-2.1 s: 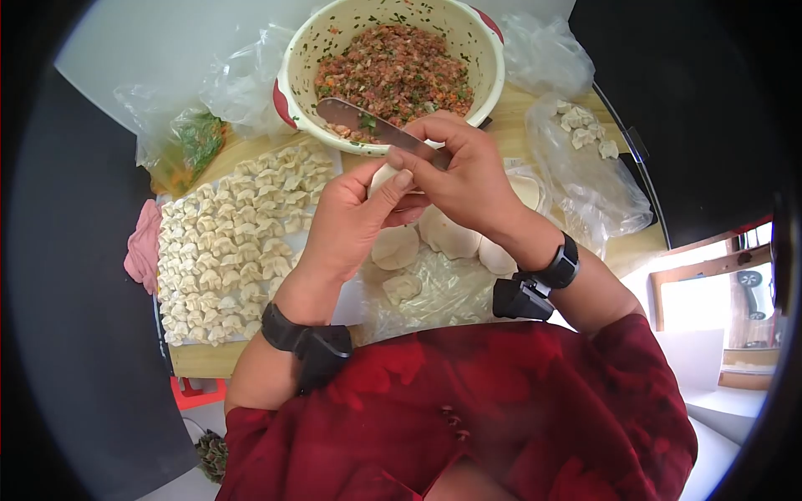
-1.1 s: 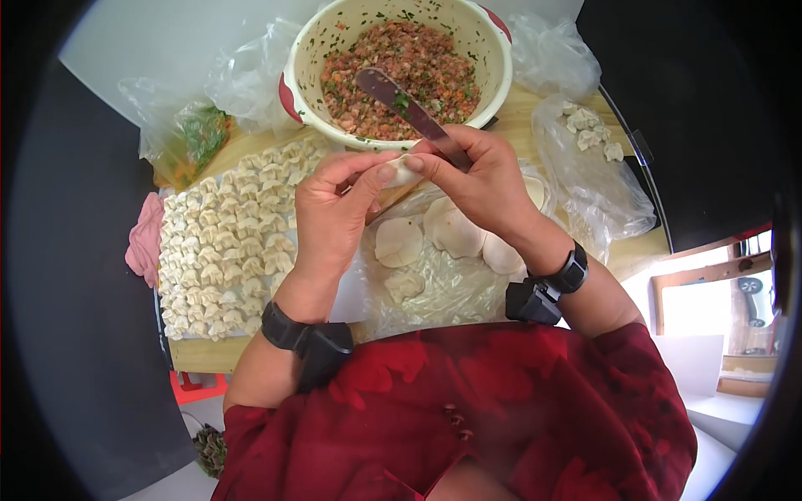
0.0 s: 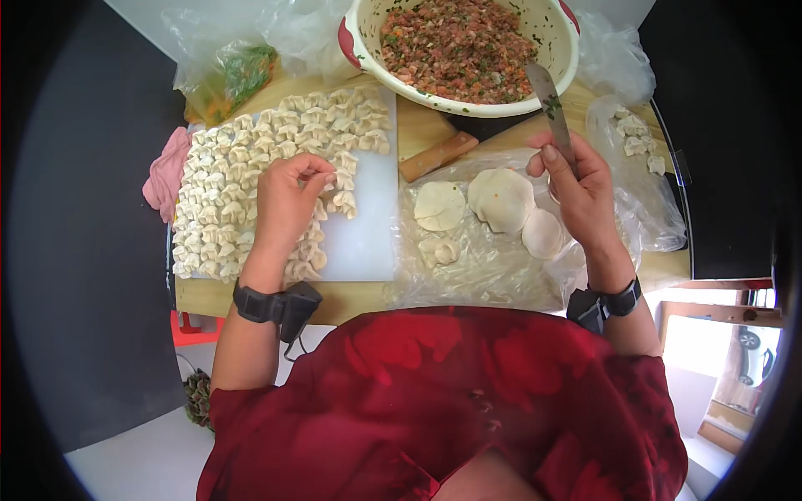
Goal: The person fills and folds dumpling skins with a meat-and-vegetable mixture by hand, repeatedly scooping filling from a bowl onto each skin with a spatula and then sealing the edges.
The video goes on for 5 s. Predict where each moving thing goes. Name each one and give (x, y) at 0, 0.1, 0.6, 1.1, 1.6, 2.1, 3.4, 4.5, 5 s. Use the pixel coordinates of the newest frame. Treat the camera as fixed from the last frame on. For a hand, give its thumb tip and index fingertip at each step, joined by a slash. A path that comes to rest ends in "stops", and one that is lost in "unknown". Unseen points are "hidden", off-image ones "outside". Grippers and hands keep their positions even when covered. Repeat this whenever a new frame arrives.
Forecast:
metal filling spatula: (554, 115) (560, 113) (590, 138) (554, 194) (550, 195) (559, 149) (551, 143) (520, 80) (501, 92)
round dumpling skin: (543, 233) (543, 233) (543, 233) (543, 233) (545, 238) (542, 215) (521, 197) (456, 152) (456, 138)
left hand: (328, 178)/(327, 172) (327, 181)/(325, 175) (338, 213)/(340, 198) (365, 201)/(363, 193) (437, 205)/(437, 199) (534, 209)/(536, 166) (513, 190)/(508, 174) (435, 129)/(458, 134) (433, 113)/(454, 122)
right hand: (547, 151)/(533, 143) (552, 149)/(538, 140) (580, 165)/(568, 159) (557, 227)/(559, 216) (548, 222)/(552, 214) (553, 194)/(551, 191) (529, 192)/(524, 187) (538, 76)/(533, 77) (515, 87)/(507, 88)

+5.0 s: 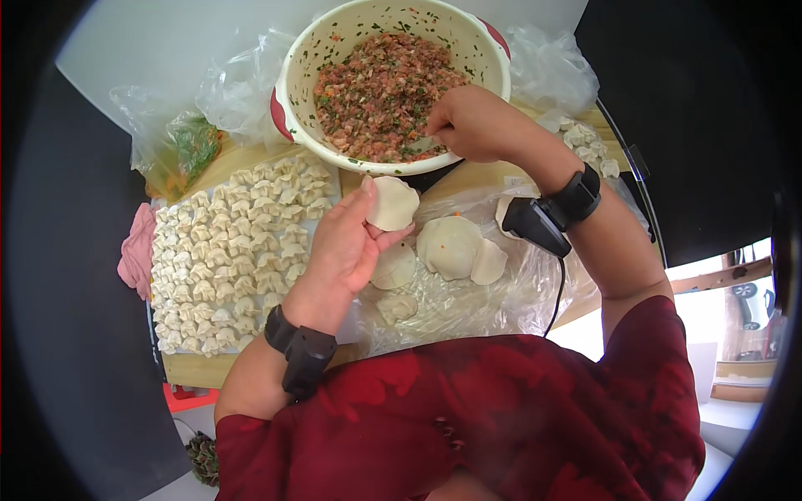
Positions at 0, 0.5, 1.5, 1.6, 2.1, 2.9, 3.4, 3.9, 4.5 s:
metal filling spatula: (434, 142) (423, 138) (398, 168) (397, 169) (427, 143) (420, 166) (431, 137) (441, 128) (438, 140)
round dumpling skin: (391, 203) (379, 203) (354, 196) (352, 203) (373, 163) (372, 150) (382, 168) (375, 203) (382, 205)
left hand: (366, 181)/(389, 183) (357, 186)/(376, 181) (327, 181)/(347, 170) (324, 186)/(344, 176) (341, 145)/(369, 138) (343, 150)/(364, 136) (350, 159)/(376, 143) (351, 187)/(378, 176) (356, 192)/(379, 184)
right hand: (447, 134)/(440, 136) (432, 136)/(428, 133) (444, 188)/(418, 167) (440, 183)/(417, 166) (459, 150)/(444, 137) (458, 171)/(448, 165) (456, 168)/(454, 159) (461, 120)/(462, 120) (447, 137)/(439, 130)

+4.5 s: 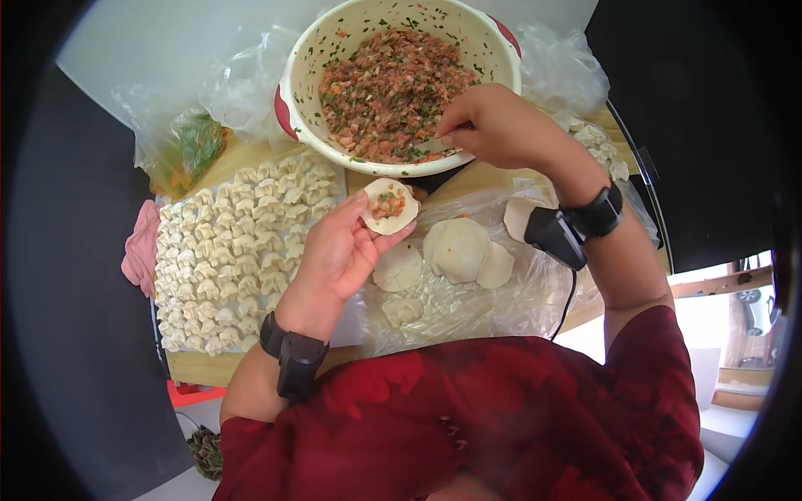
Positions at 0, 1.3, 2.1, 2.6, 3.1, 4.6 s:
metal filling spatula: (446, 142) (441, 139) (444, 151) (435, 179) (438, 180) (426, 168)
round dumpling skin: (388, 207) (387, 203) (399, 200) (397, 199) (395, 203) (407, 228)
left hand: (362, 194)/(386, 185) (360, 190)/(381, 180) (368, 185)/(392, 179) (367, 186)/(391, 177) (367, 188)/(390, 182) (412, 222)/(431, 208)
right hand: (455, 138)/(447, 131) (464, 130)/(451, 123) (471, 152)/(460, 143) (481, 194)/(458, 175) (483, 201)/(465, 182) (420, 216)/(422, 210)

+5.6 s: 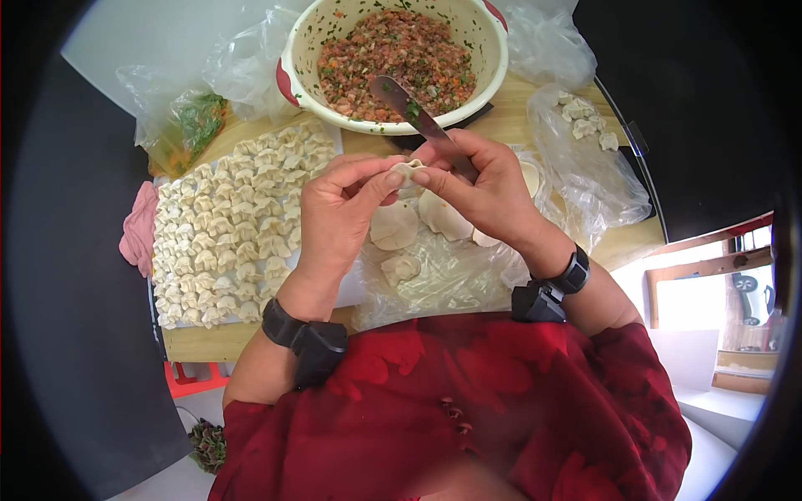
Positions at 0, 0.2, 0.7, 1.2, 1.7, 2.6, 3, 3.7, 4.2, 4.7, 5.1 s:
metal filling spatula: (424, 123) (416, 132) (423, 136) (534, 149) (496, 201) (438, 117) (426, 87) (433, 102) (420, 140) (441, 161) (416, 147)
round dumpling skin: (406, 173) (406, 179) (380, 189) (285, 266) hidden hidden hidden hidden hidden hidden hidden
round dumpling skin: (486, 237) (486, 237) (486, 237) (486, 237) (489, 228) (436, 195) (378, 181) (383, 158) (379, 157) (391, 160) (397, 173)
left hand: (398, 173)/(398, 157) (399, 176)/(398, 162) (363, 187)/(361, 178) (290, 258)/(287, 252) (287, 253)/(282, 246) (436, 191)/(445, 180) (372, 173)/(383, 165) (359, 144)/(383, 137) (351, 145)/(377, 137) (354, 147)/(387, 138) (370, 149)/(410, 145)
right hand: (419, 174)/(422, 162) (423, 175)/(423, 166) (417, 174)/(404, 166) (518, 169)/(496, 173) (500, 230)/(502, 205) (454, 144)/(445, 131) (442, 85)/(438, 85) (443, 100)/(438, 96) (459, 144)/(441, 134) (447, 184)/(434, 155) (416, 166)/(418, 155)

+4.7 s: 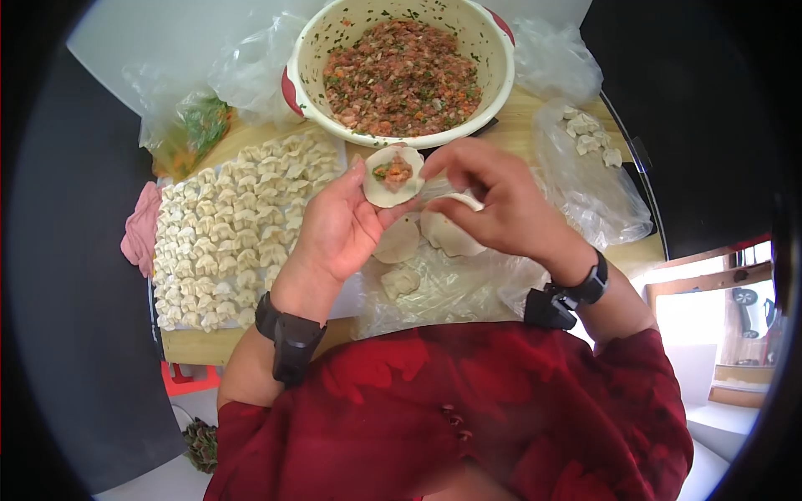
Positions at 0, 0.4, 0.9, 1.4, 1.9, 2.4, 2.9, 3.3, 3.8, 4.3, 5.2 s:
metal filling spatula: (444, 179) (419, 164) (418, 163) (417, 169) (424, 169) (544, 150) (539, 175) (534, 178) (477, 211) (459, 224) (483, 193)
round dumpling skin: (393, 175) (399, 190) (398, 189) (403, 186) (396, 190) (312, 197) hidden hidden hidden hidden hidden
left hand: (357, 161)/(391, 152) (373, 165)/(413, 161) (389, 184)/(402, 171) (393, 189)/(395, 176) (397, 188)/(392, 183) (314, 196)/(313, 192) (315, 199)/(315, 193) (318, 180)/(320, 171) (328, 175)/(326, 171) (407, 239)/(408, 221) (445, 226)/(444, 216)
right hand: (449, 202)/(437, 174) (419, 184)/(421, 172) (418, 191)/(426, 178) (417, 190)/(418, 180) (411, 184)/(415, 184) (511, 162)/(493, 172) (538, 196)/(539, 194) (524, 192)/(520, 197) (475, 230)/(478, 212) (469, 248)/(465, 224) (478, 240)/(474, 229)

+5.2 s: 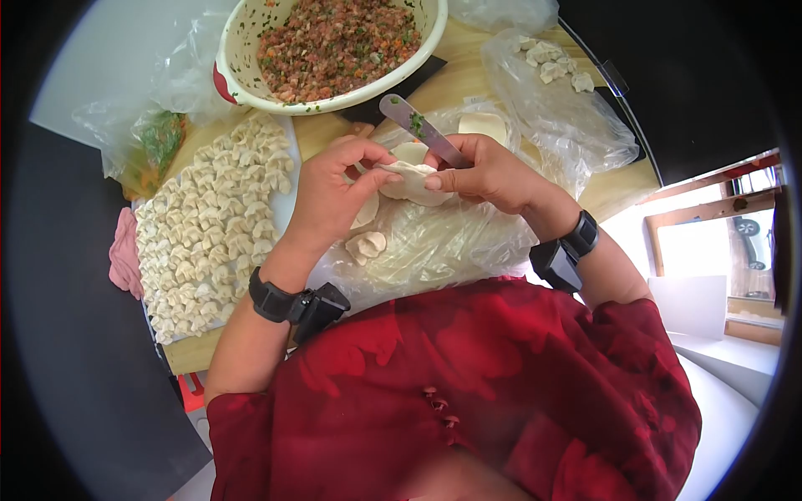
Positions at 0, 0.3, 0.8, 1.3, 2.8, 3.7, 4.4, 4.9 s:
metal filling spatula: (429, 134) (429, 119) (418, 112) (431, 116) (436, 138) (484, 183) (338, 61) (350, 73)
round dumpling skin: (407, 177) (402, 169) (404, 173) (409, 172) (415, 181) (336, 170) (316, 143) (306, 136)
small bunch of dumpling skins: (420, 188) (421, 184) (420, 187) (423, 186) (433, 199) (465, 217) (468, 205) (468, 205)
left hand: (393, 178)/(389, 167) (385, 172)/(381, 156) (395, 166)/(399, 146) (387, 165)/(392, 164) (411, 199)/(408, 174) (308, 158)/(328, 148) (288, 139)/(310, 129) (277, 132)/(297, 120)
right hand: (431, 185)/(428, 175) (432, 167)/(420, 164) (415, 158)/(415, 159) (427, 160)/(427, 156) (426, 184)/(434, 187) (493, 207)/(496, 208) (354, 53)/(341, 52) (363, 66)/(350, 65)

